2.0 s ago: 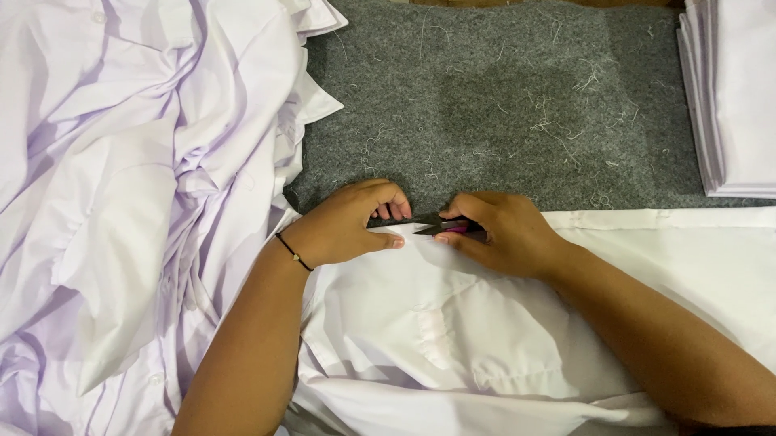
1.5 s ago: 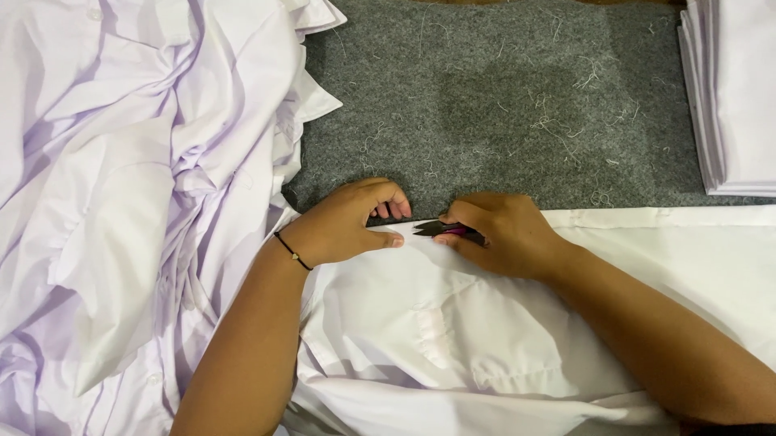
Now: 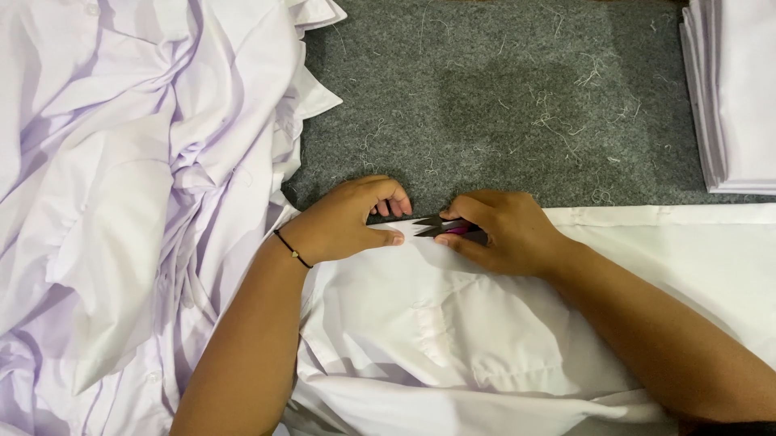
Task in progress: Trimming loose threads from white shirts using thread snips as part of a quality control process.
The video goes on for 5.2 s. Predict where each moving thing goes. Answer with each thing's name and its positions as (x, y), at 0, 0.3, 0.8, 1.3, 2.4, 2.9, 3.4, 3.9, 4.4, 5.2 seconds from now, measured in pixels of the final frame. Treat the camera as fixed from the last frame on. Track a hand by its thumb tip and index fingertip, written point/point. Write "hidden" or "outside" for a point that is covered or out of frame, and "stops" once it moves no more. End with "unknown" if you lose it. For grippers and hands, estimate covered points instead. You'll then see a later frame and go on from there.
black and pink thread snips: (449, 225) (449, 232) (474, 189) (473, 191) (446, 228) (452, 225) (449, 228) stops
left hand: (401, 240)/(404, 211) (401, 240)/(404, 212) (411, 231)/(414, 203) (390, 181)/(415, 155) (411, 223)/(415, 224) (413, 241)/(412, 229) (415, 240)/(414, 229) (416, 222)/(414, 229) (416, 218)/(417, 227) (413, 215)/(419, 224)
right hand: (444, 236)/(453, 220) (443, 242)/(450, 228) (462, 195)/(462, 181) (461, 195)/(460, 182) (452, 230)/(454, 233) (460, 226)/(469, 231) (460, 227)/(471, 237) (459, 230)/(467, 242) (456, 228)/(463, 236) (454, 228)/(455, 231)

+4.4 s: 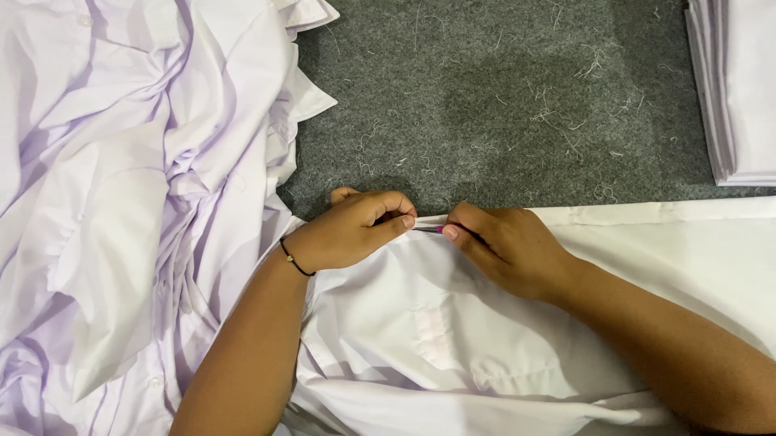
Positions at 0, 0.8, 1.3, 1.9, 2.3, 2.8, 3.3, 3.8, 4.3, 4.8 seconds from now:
black and pink thread snips: (441, 229) (440, 230) (452, 255) (440, 249) (437, 252) (452, 238) (446, 237) (440, 237) (441, 229) (435, 240)
white shirt with chest pocket: (497, 315) (498, 317) (498, 319) (496, 332) (496, 334) (498, 320) stops
left hand: (410, 219)/(411, 228) (407, 216)/(414, 225) (405, 243)/(414, 217) (406, 248)/(413, 214) (402, 247)/(417, 200) (404, 243)/(419, 205) (401, 242)/(421, 201) (406, 245)/(416, 188) (408, 242)/(418, 183) (411, 248)/(420, 184)
right hand: (451, 228)/(458, 236) (448, 228)/(450, 232) (450, 236)/(436, 262) (439, 263)/(441, 248) (436, 264)/(440, 247) (457, 251)/(453, 229) (447, 248)/(443, 229) (432, 242)/(424, 223) (437, 232)/(426, 217) (431, 239)/(420, 226)

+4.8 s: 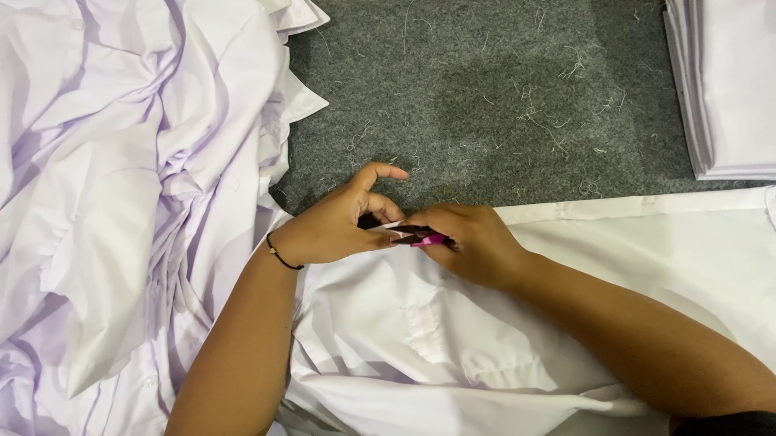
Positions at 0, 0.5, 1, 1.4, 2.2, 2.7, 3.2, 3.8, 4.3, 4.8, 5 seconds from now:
black and pink thread snips: (426, 236) (451, 206) (446, 223) (439, 224) (440, 224) (441, 224) (439, 224) (438, 225) (451, 210) (455, 197) (450, 204)
left hand: (402, 244)/(410, 182) (401, 235)/(412, 212) (398, 229)/(406, 174) (398, 228)/(409, 167) (398, 231)/(409, 168) (398, 233)/(409, 169) (398, 234)/(412, 160) (396, 235)/(411, 158) (402, 231)/(418, 169) (384, 178)/(404, 164) (390, 164)/(388, 189)
right hand: (422, 235)/(410, 222) (431, 206)/(428, 197) (433, 232)/(436, 214) (431, 230)/(432, 217) (430, 228)/(431, 216) (430, 233)/(432, 212) (431, 232)/(430, 215) (430, 229)/(432, 216) (437, 218)/(439, 192) (445, 205)/(445, 184) (434, 225)/(441, 191)

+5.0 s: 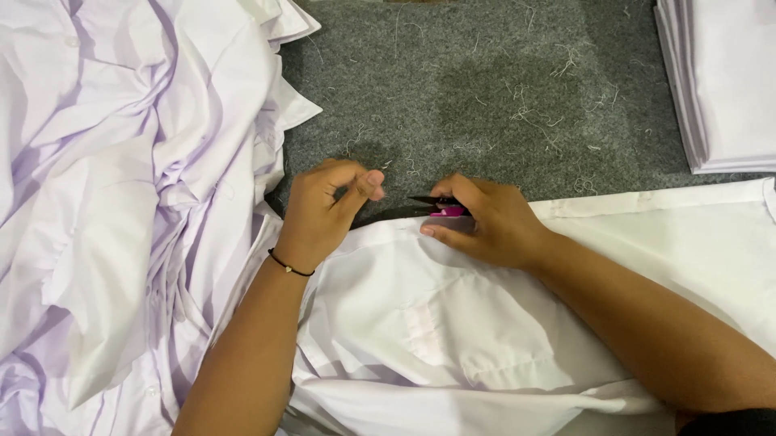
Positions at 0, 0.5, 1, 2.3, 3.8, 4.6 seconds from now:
black and pink thread snips: (444, 206) (450, 215) (452, 212) (438, 233) stops
left hand: (381, 169)/(381, 193) (375, 228)/(377, 221) (407, 242)/(411, 228) (395, 223)/(401, 235) stops
right hand: (429, 227)/(434, 193) (447, 222)/(441, 202) (446, 220)/(443, 199) (440, 237)/(453, 250) (436, 237)/(446, 245) (439, 238)/(449, 246)

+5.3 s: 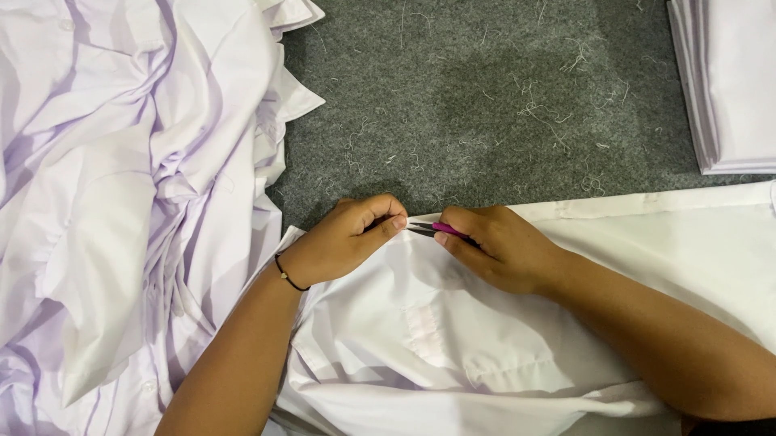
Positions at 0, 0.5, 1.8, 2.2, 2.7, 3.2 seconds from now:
black and pink thread snips: (441, 230) (443, 230) (389, 250) (358, 265) (347, 269) (347, 269)
white shirt with chest pocket: (490, 311) (492, 311) (480, 345) (475, 345) (464, 345) (465, 344)
left hand: (400, 218)/(403, 232) (399, 215)/(407, 228) (319, 258)/(333, 251) (315, 256)/(331, 257) (317, 263)/(330, 264) (319, 262)/(332, 265)
right hand: (442, 235)/(451, 244) (445, 234)/(454, 245) (393, 252)/(381, 243) (347, 273)/(345, 250) (338, 276)/(339, 253) (341, 274)/(345, 260)

